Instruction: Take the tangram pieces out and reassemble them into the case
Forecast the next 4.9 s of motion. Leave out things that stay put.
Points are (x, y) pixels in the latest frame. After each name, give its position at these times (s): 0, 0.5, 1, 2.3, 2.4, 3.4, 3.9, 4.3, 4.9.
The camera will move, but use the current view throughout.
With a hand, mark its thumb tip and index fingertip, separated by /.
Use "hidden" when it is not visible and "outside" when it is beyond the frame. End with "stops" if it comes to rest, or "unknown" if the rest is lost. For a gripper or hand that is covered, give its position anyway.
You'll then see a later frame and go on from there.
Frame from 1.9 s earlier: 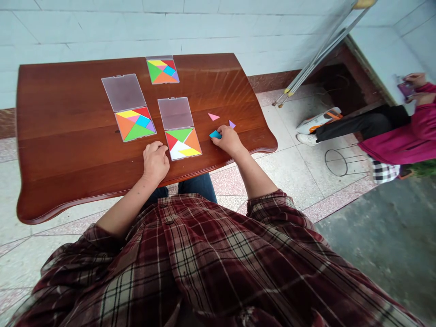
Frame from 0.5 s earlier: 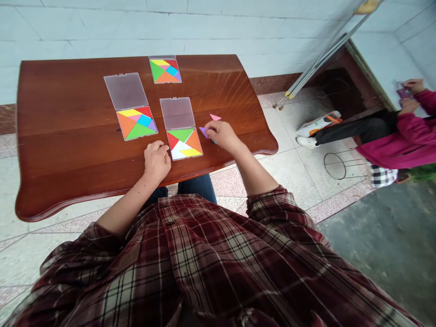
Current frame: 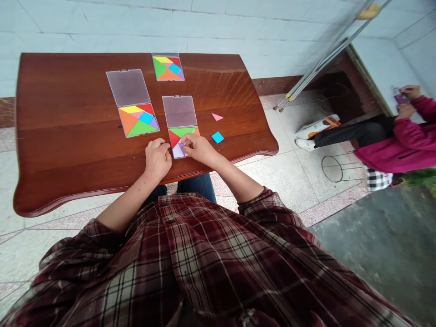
small purple triangle tangram piece: (182, 145) (178, 150) (178, 148) (175, 153) (176, 154) (177, 155) (176, 154) (179, 153) (180, 154)
left hand: (166, 153)/(172, 150) (167, 153)/(172, 150) (167, 153)/(173, 150) (166, 154)/(171, 150) (166, 153)/(172, 150) (166, 154)/(172, 150) (166, 153)/(171, 149) (166, 153)/(172, 150) (176, 155)/(180, 152)
right hand: (184, 148)/(182, 146) (180, 151)/(179, 150) (181, 147)/(178, 147) (179, 152)/(178, 153) (179, 150)/(178, 151) (179, 150)/(177, 152) (176, 151)/(173, 151) (207, 121)/(204, 121) (214, 120)/(214, 120)

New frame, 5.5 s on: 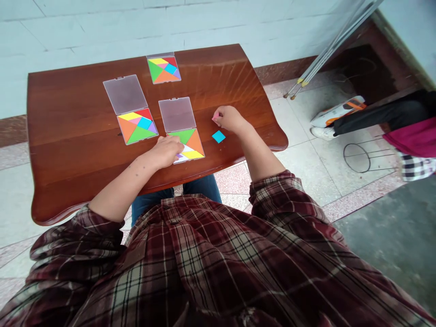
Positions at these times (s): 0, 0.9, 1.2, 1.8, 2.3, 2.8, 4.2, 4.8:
small purple triangle tangram piece: (178, 155) (158, 148) (159, 150) (159, 150) (159, 150) (159, 150) (172, 142) (184, 138)
small pink triangle tangram piece: (216, 117) (175, 156) (176, 157) stops
left hand: (176, 158)/(177, 157) (162, 152)/(160, 149) (162, 154)/(162, 146) (162, 153)/(162, 145) (162, 154)/(162, 147) (162, 154)/(162, 147) (169, 143)/(167, 143) (168, 147)/(167, 142)
right hand: (216, 121)/(213, 122) (180, 156)/(176, 153) (179, 154)/(175, 154) (180, 155)/(173, 157) (178, 156)/(175, 158) (182, 154)/(177, 156) (180, 140)/(181, 141) (187, 140)/(188, 142)

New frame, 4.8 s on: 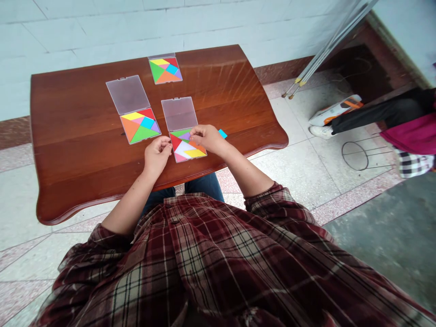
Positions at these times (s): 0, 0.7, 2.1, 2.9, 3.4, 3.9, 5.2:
small purple triangle tangram piece: (187, 137) (189, 142) (186, 144) (183, 148) (183, 148) (178, 151) (179, 148)
left hand: (171, 146)/(170, 141) (170, 152)/(173, 148) (170, 152)/(174, 149) (170, 152)/(174, 149) (170, 153)/(175, 149) (170, 153)/(175, 150) (180, 161)/(187, 154)
right hand: (190, 139)/(190, 140) (193, 143)/(191, 141) (191, 145)/(187, 144) (189, 145)/(185, 145) (182, 151)/(182, 144) (181, 150)/(179, 149) (216, 137)/(213, 138)

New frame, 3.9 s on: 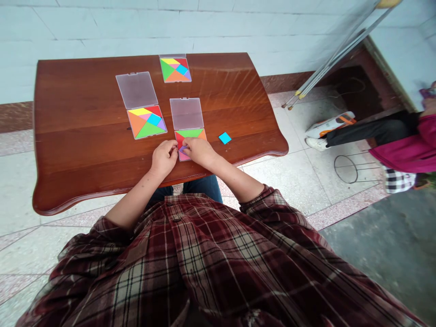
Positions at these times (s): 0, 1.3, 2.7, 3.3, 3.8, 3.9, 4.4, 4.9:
blue square tangram piece: (225, 138) (226, 138) hidden (222, 136) (193, 144) (190, 144) (191, 146) (189, 149)
left hand: (174, 151)/(179, 148) (183, 160)/(191, 154) (195, 157)/(195, 154) (184, 150)/(184, 143) (175, 147)/(176, 141) stops
right hand: (186, 149)/(183, 148) (220, 139)/(217, 140) (221, 140)/(217, 141) (217, 141)/(221, 133) (192, 151)/(190, 136) (189, 150)/(187, 138) (188, 150)/(191, 141) (188, 152)/(189, 145)

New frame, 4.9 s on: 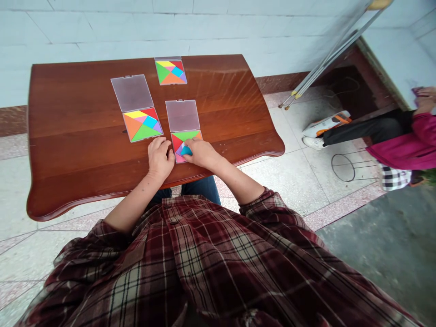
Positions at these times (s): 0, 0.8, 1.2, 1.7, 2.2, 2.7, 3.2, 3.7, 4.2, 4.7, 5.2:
blue square tangram piece: (186, 151) (202, 141) (202, 140) (212, 136) stops
left hand: (171, 152)/(173, 145) (175, 148)/(173, 141) (177, 143)/(175, 143) (174, 140)/(171, 140) (174, 142)/(170, 143) stops
right hand: (185, 154)/(185, 147) (203, 141)/(202, 139) (203, 140)/(200, 139) (208, 137)/(207, 131) (188, 146)/(191, 137) (188, 146)/(192, 143) (190, 145)/(194, 134) stops

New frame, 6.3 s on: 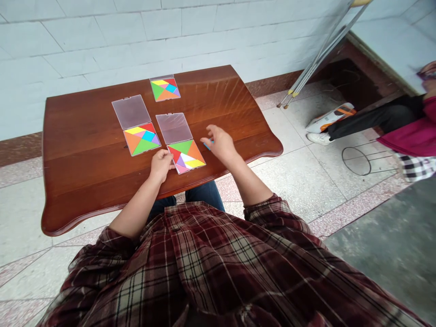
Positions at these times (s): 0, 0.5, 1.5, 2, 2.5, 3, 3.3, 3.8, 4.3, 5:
right hand: (203, 141)/(205, 131) (209, 149)/(210, 141) (209, 149)/(211, 142) (209, 149)/(213, 144) (205, 148)/(204, 143) (190, 166)/(184, 161) (184, 174)/(182, 168) stops

